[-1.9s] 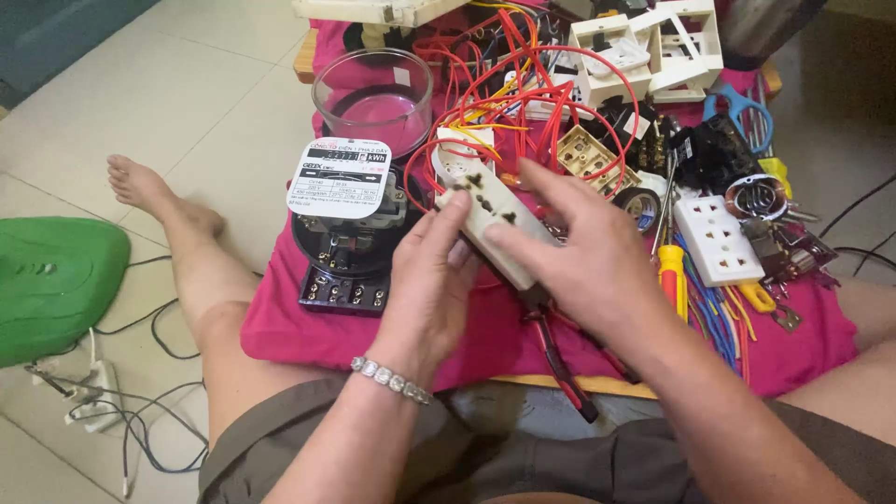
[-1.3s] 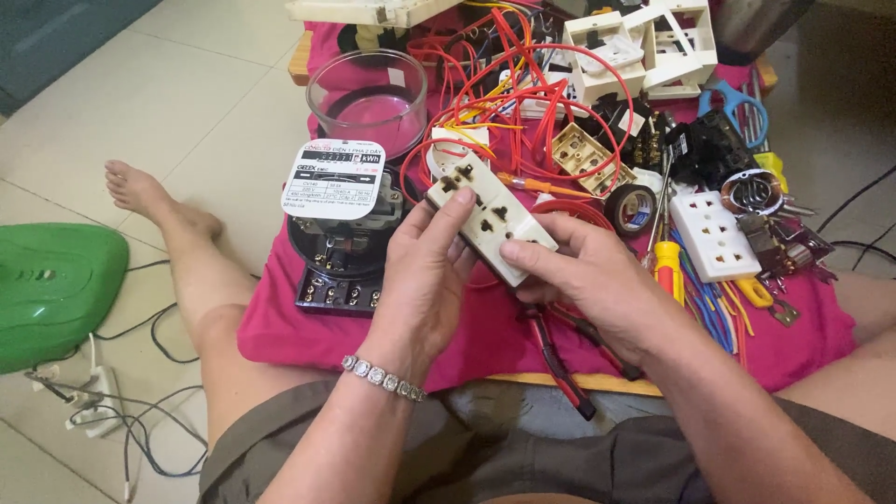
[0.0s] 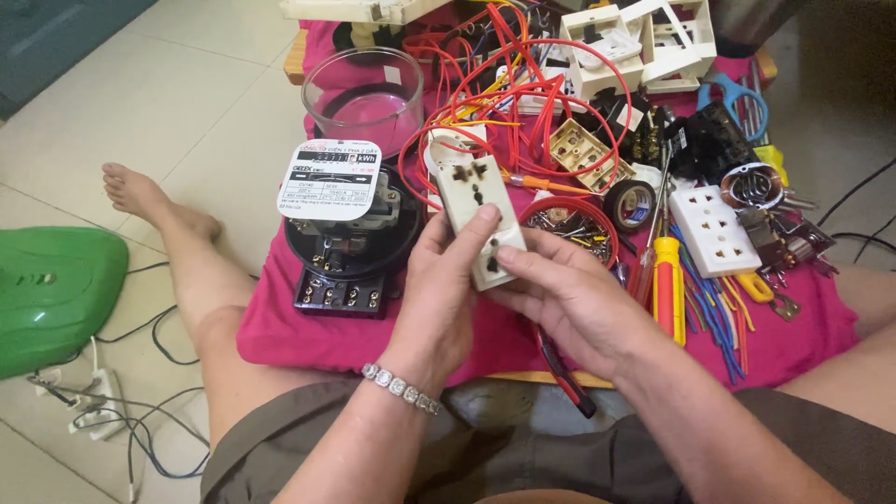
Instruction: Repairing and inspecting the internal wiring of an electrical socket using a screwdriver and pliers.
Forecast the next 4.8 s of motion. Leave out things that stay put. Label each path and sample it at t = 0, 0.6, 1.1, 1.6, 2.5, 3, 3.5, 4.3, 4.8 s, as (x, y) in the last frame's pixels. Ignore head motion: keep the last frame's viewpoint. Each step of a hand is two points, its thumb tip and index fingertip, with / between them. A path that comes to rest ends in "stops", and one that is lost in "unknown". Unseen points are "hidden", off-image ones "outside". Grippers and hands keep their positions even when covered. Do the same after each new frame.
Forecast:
cream socket with black base: (480, 221) (465, 243) (491, 265) stops
left hand: (484, 215)/(487, 202) (486, 239)/(453, 203) (513, 265)/(487, 229) (509, 262)/(486, 228) (501, 268)/(489, 231) stops
right hand: (509, 256)/(491, 241) (657, 243)/(656, 230) (604, 235)/(593, 223) (601, 243)/(591, 230) (630, 242)/(610, 235) (626, 249)/(595, 243) (646, 249)/(608, 244) (649, 248)/(602, 253) (633, 261)/(581, 271)

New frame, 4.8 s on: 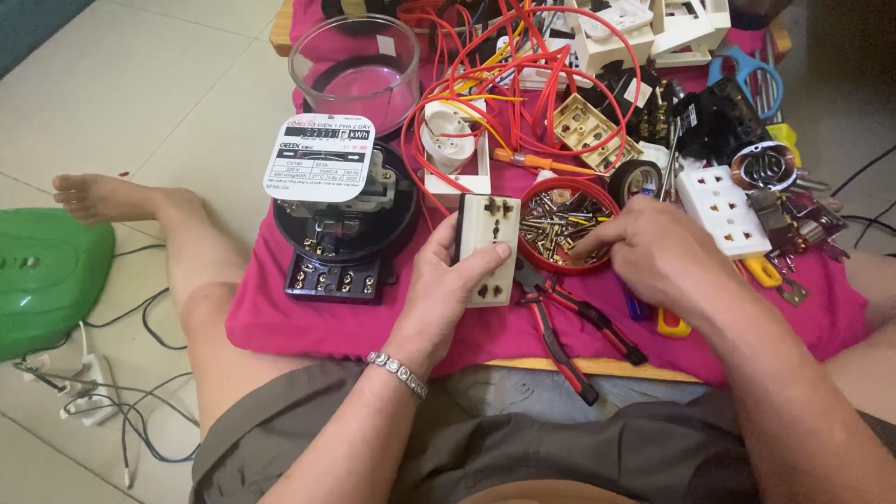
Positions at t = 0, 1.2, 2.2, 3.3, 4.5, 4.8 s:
cream socket with black base: (487, 249) (489, 250) (480, 241) (477, 231) stops
long silver screw: hidden (554, 216) (510, 209) (520, 225) (512, 226) (507, 225)
right hand: (634, 246)/(580, 256) (574, 232)/(569, 221) (532, 228)/(533, 223) (533, 225)/(539, 248) (520, 228)/(512, 250) (516, 231)/(516, 267)

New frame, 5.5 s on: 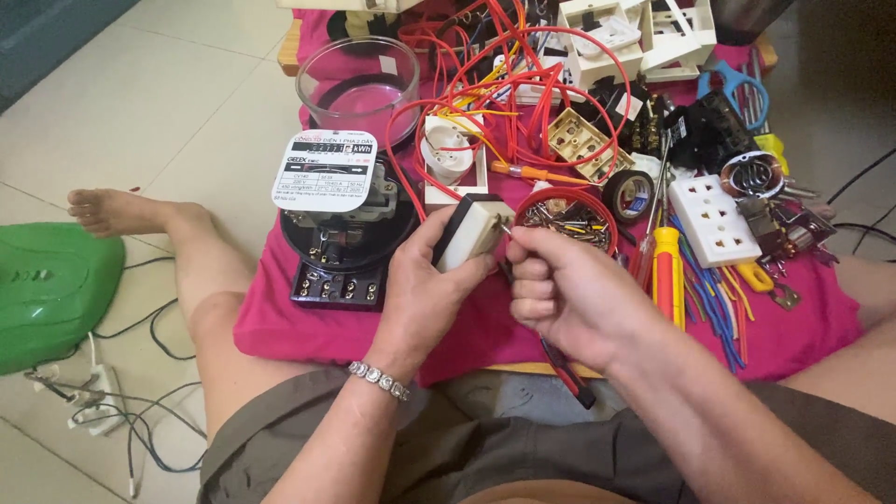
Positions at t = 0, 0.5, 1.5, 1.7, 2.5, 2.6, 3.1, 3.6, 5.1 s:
cream socket with black base: (469, 237) (466, 237) (468, 237) (467, 235) (467, 229) (467, 224) (466, 225) (468, 228) (468, 255)
left hand: (496, 265)/(478, 212) (492, 264)/(475, 214) (489, 267)/(472, 214) (484, 266)/(466, 215) (476, 262)/(460, 205) (478, 257)/(464, 199) (479, 256)/(460, 201) (482, 261)/(466, 206) (490, 255)/(465, 219)
right hand: (509, 235)/(511, 253) (509, 241)/(515, 265) (515, 234)/(505, 259) (513, 243)/(526, 266) (515, 241)/(520, 255) (523, 217)/(507, 245) (510, 232)/(520, 243) (515, 235)/(517, 262) (612, 236)/(596, 219)

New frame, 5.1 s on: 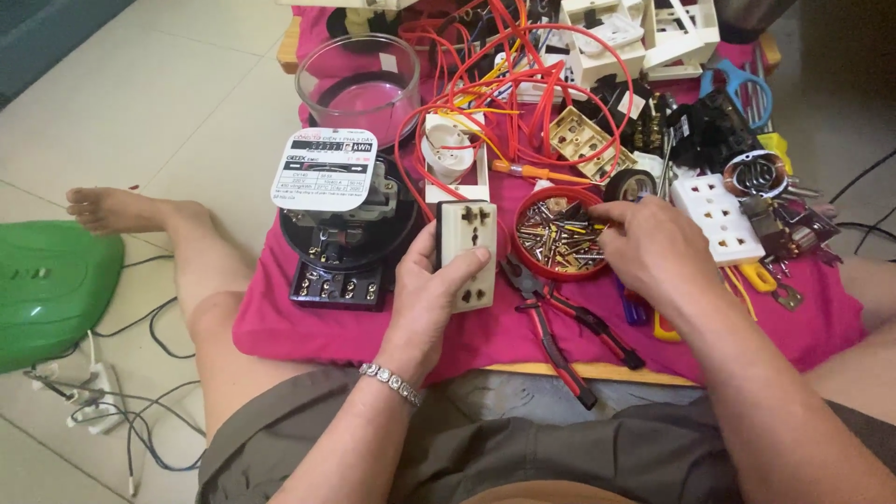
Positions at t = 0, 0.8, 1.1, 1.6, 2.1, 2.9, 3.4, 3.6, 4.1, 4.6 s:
long brass screw: hidden hidden hidden hidden hidden (567, 186) (498, 212) (498, 213) (497, 221) (498, 221)
right hand: (611, 234)/(595, 218) (613, 218)/(588, 208) (613, 216)/(594, 208) (639, 216)/(620, 220) (636, 215)/(621, 217) (595, 196)/(585, 191) (526, 221)/(514, 220) (525, 223)/(513, 220) (515, 233)/(511, 227) (509, 238)/(509, 224)

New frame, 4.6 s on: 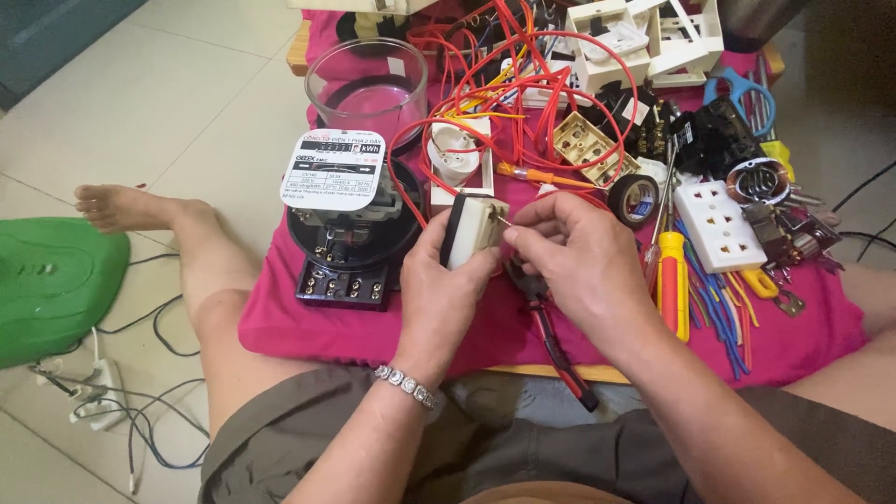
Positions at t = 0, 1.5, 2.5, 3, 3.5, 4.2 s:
long brass screw: (504, 221) (496, 214) (455, 202) (492, 212) stops
long red-handled screwdriver: (657, 231) (657, 231) (667, 232) (705, 265) (669, 214) (673, 207)
left hand: (502, 255)/(474, 210) (496, 253)/(473, 206) (461, 224)/(458, 211) (489, 240)/(477, 209) (499, 243)/(468, 208) (500, 244)/(468, 206)
right hand: (515, 239)/(515, 224) (507, 219)/(516, 250) (650, 275)/(662, 277) (743, 283)/(725, 277) (652, 237)/(677, 217) (668, 234)/(698, 244)

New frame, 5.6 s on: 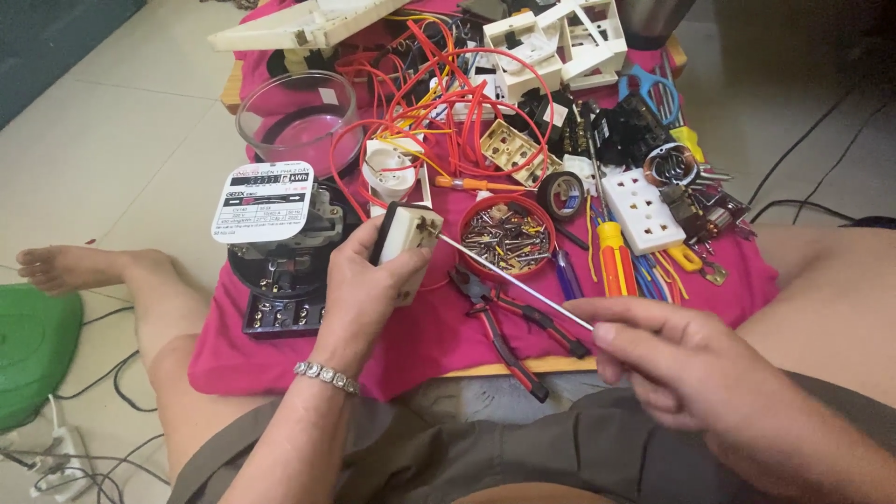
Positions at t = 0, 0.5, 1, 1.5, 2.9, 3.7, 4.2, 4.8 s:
left hand: (419, 256)/(411, 222) (420, 251)/(412, 217) (415, 252)/(405, 214) (415, 249)/(402, 210) (415, 250)/(401, 212) (415, 249)/(400, 208) (417, 249)/(403, 209) (416, 248)/(407, 207)
right hand: (607, 334)/(566, 316) (608, 334)/(577, 325) (606, 320)/(566, 318) (608, 304)/(567, 313) (606, 306)/(586, 349) (611, 301)/(591, 333) (604, 307)/(576, 337) (613, 303)/(600, 332)

